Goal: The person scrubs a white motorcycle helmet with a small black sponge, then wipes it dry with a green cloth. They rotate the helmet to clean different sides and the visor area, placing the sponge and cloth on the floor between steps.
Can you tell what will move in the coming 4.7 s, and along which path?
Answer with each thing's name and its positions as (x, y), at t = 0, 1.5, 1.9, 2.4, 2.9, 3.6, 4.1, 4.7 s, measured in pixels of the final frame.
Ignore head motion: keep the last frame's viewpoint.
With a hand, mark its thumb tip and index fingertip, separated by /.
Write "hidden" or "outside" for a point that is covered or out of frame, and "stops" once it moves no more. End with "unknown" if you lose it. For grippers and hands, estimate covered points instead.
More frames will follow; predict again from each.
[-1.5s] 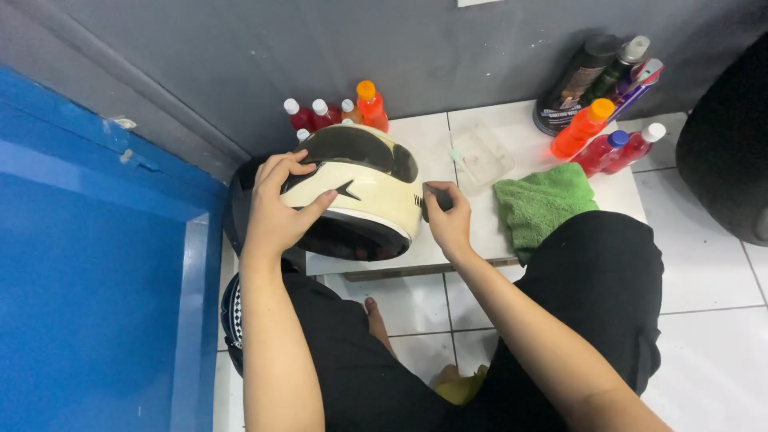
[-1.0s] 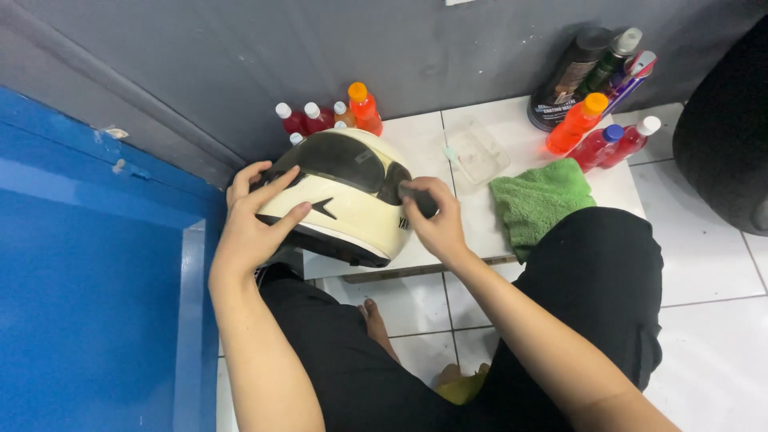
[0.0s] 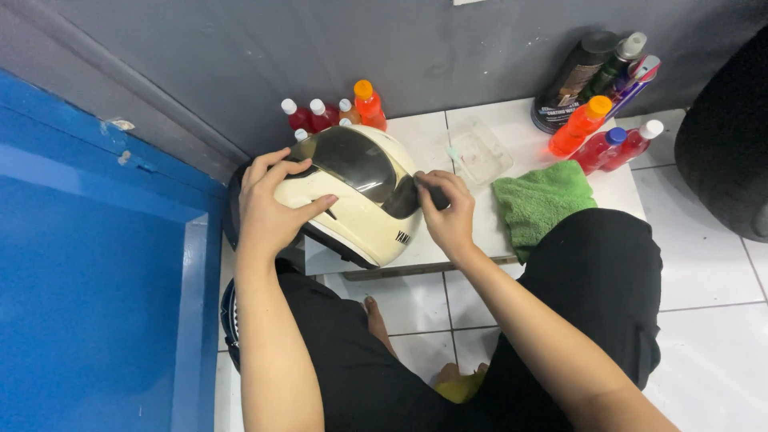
white motorcycle helmet: (349, 196) (341, 194) (343, 194) (341, 196) (341, 195) (336, 187) stops
small round black sponge: (433, 194) (420, 205) (417, 204) (423, 188) (416, 194) (420, 203) (401, 232) (414, 233)
left hand: (338, 202)/(310, 166) (318, 195)/(288, 163) (321, 197)/(292, 165) (327, 199)/(299, 165) (330, 198)/(300, 162) (318, 174)/(282, 156) stops
right hand: (421, 187)/(418, 177) (405, 201)/(404, 191) (405, 204)/(405, 190) (413, 183)/(414, 174) (402, 194)/(401, 183) (408, 200)/(408, 190) (391, 221)/(396, 215) (417, 218)/(418, 217)

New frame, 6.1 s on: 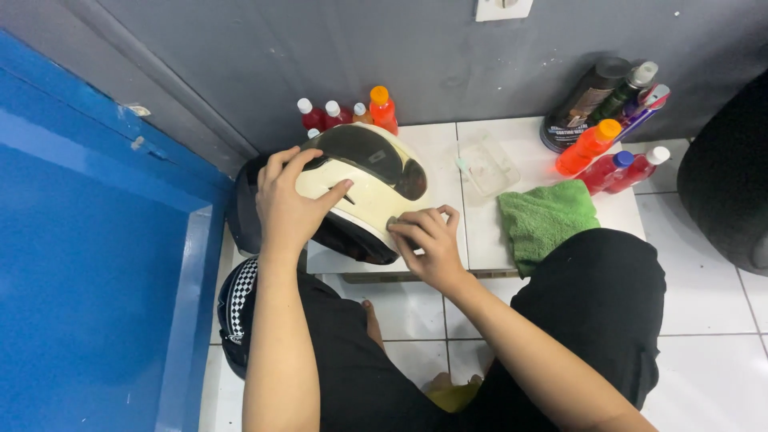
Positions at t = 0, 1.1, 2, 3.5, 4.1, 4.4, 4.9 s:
white motorcycle helmet: (362, 192) (376, 196) (413, 208) (422, 186) (424, 167) (420, 171) (426, 180)
small round black sponge: (406, 235) (449, 191) hidden (499, 134) (447, 173) (450, 127) (434, 139)
left hand: (350, 183)/(320, 155) (350, 170)/(351, 158) (422, 297)/(347, 218) (443, 268)/(377, 230) (451, 205)/(383, 132) (447, 208)/(386, 139) (456, 218)/(394, 153)
right hand: (394, 233)/(389, 227) (439, 179)/(442, 171) (475, 168)/(461, 175) (491, 118)/(493, 115) (431, 176)/(426, 165) (434, 126)/(431, 120) (431, 146)/(425, 147)

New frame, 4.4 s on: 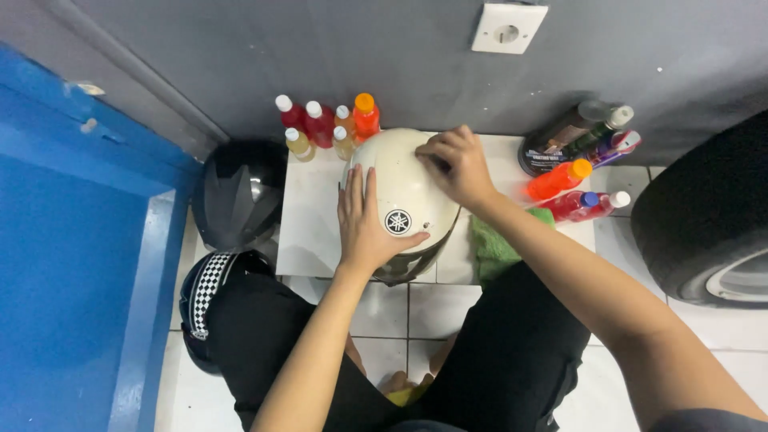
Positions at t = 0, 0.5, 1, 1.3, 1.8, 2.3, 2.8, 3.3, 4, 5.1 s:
white motorcycle helmet: (402, 202) (406, 211) (410, 210) (408, 214) (406, 215) (405, 219) (403, 216) (395, 222) (403, 214) (390, 213)
small round black sponge: (436, 161) (419, 174) (392, 244) (421, 151) (399, 209) (393, 163) (361, 199) (350, 190) (421, 245) (439, 203)
left hand: (424, 240)/(371, 167) (431, 250)/(377, 181) (427, 260)/(366, 191) (424, 279)/(364, 207) (421, 278)/(354, 211) (422, 277)/(349, 216) (424, 277)/(334, 229) (419, 278)/(326, 234) (418, 280)/(365, 212) (410, 195)/(405, 171)
right hand: (420, 157)/(417, 151) (415, 181)/(408, 180) (394, 257)/(394, 257) (409, 150)/(406, 140) (397, 231)/(396, 213) (387, 172)/(387, 162) (362, 224)/(357, 211) (353, 207)/(344, 200) (430, 265)/(413, 259) (427, 219)/(426, 194)

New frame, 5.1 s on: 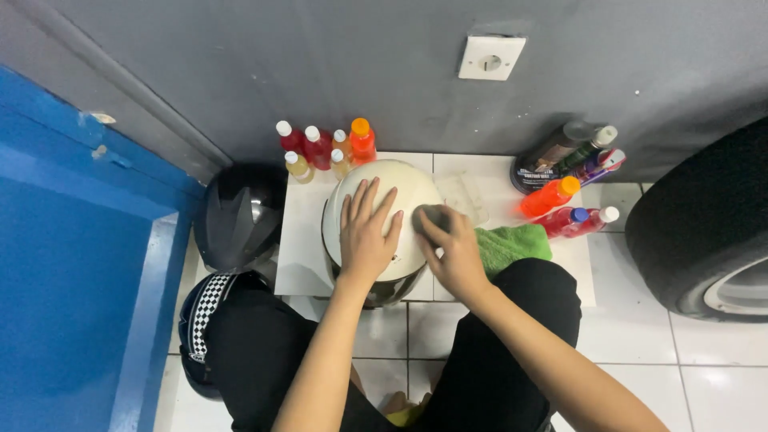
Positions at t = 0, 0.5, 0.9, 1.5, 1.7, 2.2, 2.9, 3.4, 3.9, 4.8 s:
small round black sponge: (430, 221) (440, 206) (435, 185) (434, 191) (423, 219) (417, 243) (411, 218) (375, 230) (350, 249) (412, 262)
left hand: (402, 213)/(397, 190) (400, 217)/(396, 194) (405, 221)/(401, 197) (404, 221)/(400, 198) (403, 221)/(399, 199) (398, 218)/(399, 200) (386, 301)/(325, 229) (391, 304)/(328, 235) (416, 296)/(340, 238) (403, 292)/(336, 240)
right hand: (418, 236)/(417, 212) (431, 222)/(434, 199) (429, 189)/(432, 181) (428, 206)/(428, 189) (416, 239)/(412, 218) (406, 260)/(403, 238) (398, 236)/(394, 211) (367, 254)/(363, 238) (352, 272)/(347, 262) (415, 278)/(410, 269)

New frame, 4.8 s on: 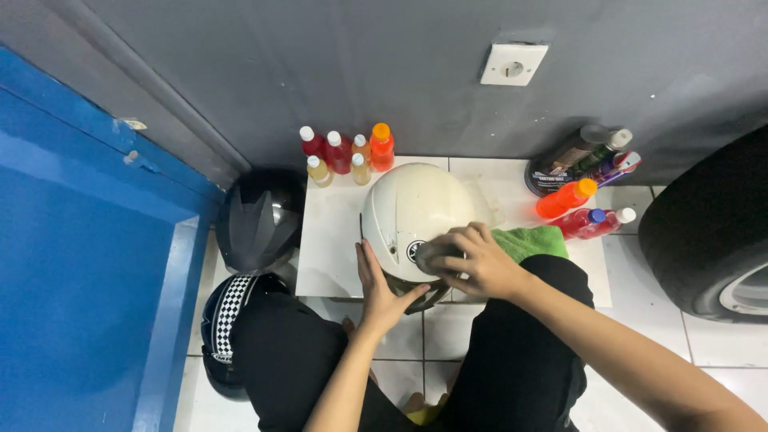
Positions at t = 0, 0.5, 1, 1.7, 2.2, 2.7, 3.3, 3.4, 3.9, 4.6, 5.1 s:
small round black sponge: (437, 258) (422, 218) (427, 191) (417, 267) (424, 262) (426, 227) (443, 300) (443, 296) (332, 242) (335, 255) (335, 255)
green cloth: (529, 244) (529, 244) (529, 244) (529, 244) (529, 244) (529, 244) (529, 244) (529, 244) (525, 264) (512, 300) (454, 349)
left hand: (428, 288)/(361, 237) (434, 294)/(365, 238) (431, 293)/(359, 244) (427, 291)/(359, 243) (431, 293)/(359, 243) (429, 296)/(360, 246) (461, 305)/(460, 291) (451, 301)/(441, 287) (335, 244)/(317, 252) (444, 284)/(428, 262) (453, 285)/(436, 278)
right hand: (439, 274)/(435, 265) (421, 236)/(420, 222) (421, 209)/(428, 199) (417, 288)/(414, 277) (426, 279)/(427, 270) (417, 246)/(421, 227) (444, 302)/(436, 294) (452, 304)/(438, 293) (506, 268)/(504, 244) (541, 296)/(523, 296) (480, 316)/(476, 298)

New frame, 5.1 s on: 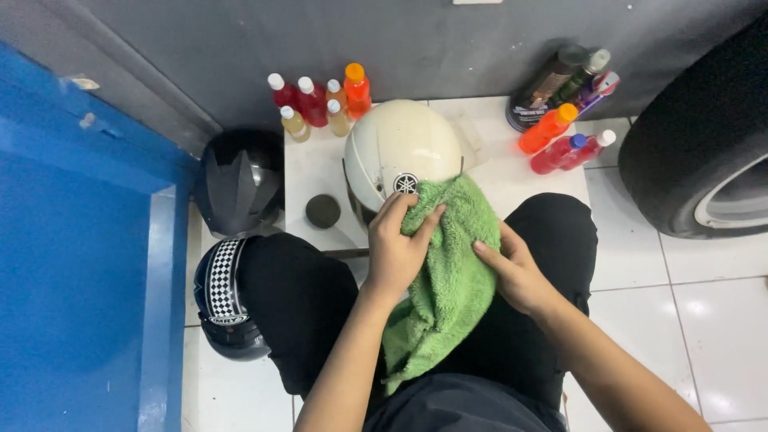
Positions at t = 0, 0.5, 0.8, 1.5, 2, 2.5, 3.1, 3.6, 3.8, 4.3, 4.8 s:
white motorcycle helmet: (402, 166) (390, 179) (397, 163) (398, 165) (398, 171) (402, 173) (396, 183) (397, 184) (399, 185) (407, 181) (403, 181)
green cloth: (446, 270) (407, 142) (389, 202) (402, 177) (410, 160) (439, 157) (451, 189) (454, 183) (453, 176) (469, 186) (445, 174)
left hand: (441, 210)/(423, 206) (421, 220)/(339, 187) (419, 222)/(344, 192) (423, 223)/(351, 191) (422, 225)/(343, 192) (426, 226)/(345, 190) (421, 137)/(388, 118) (423, 141)/(392, 118) (430, 143)/(402, 117) (438, 142)/(415, 113) (421, 123)/(410, 113)
right hand: (469, 239)/(465, 225) (396, 151)/(397, 123) (389, 228)/(372, 205) (383, 212)/(358, 200) (350, 186)/(343, 181) (442, 138)/(422, 114) (459, 195)/(480, 148) (464, 169)/(471, 130) (460, 180)/(468, 137) (472, 154)/(490, 131) (432, 190)/(427, 153)

